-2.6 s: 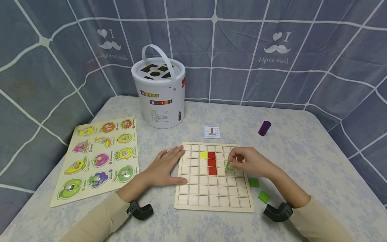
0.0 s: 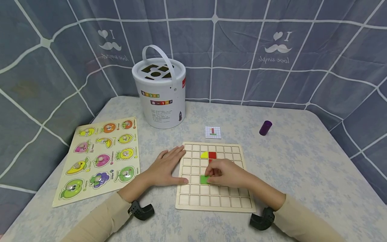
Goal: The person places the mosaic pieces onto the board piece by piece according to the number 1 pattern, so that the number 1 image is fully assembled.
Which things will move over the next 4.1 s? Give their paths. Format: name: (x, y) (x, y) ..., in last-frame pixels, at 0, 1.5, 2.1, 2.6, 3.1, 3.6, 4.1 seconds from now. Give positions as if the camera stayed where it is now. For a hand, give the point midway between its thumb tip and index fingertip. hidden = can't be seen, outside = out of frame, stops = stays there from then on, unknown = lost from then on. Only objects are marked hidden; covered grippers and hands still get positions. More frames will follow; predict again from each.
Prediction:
green square mosaic tile: (255, 183) (255, 183) (255, 182) (256, 181) (252, 177) (242, 174) (230, 174)
right hand: (204, 180) (251, 175) (252, 183) (253, 184) (249, 179) (239, 177) (227, 177)

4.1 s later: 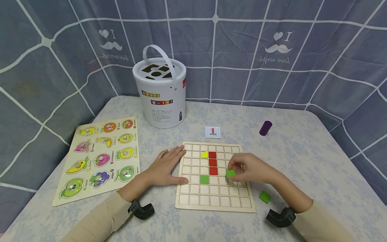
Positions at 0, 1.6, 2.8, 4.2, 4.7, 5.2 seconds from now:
green square mosaic tile: (230, 173) (213, 180) stops
right hand: (227, 177) (211, 183) (219, 182) (257, 190) (262, 199) (264, 196)

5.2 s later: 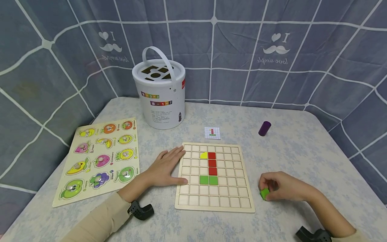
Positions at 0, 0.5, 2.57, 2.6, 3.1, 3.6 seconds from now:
green square mosaic tile: (265, 194) (263, 190) (224, 177) (224, 177) (223, 179) (223, 181)
right hand: (263, 196) (262, 190) (224, 177) (224, 177) (222, 179) (221, 180)

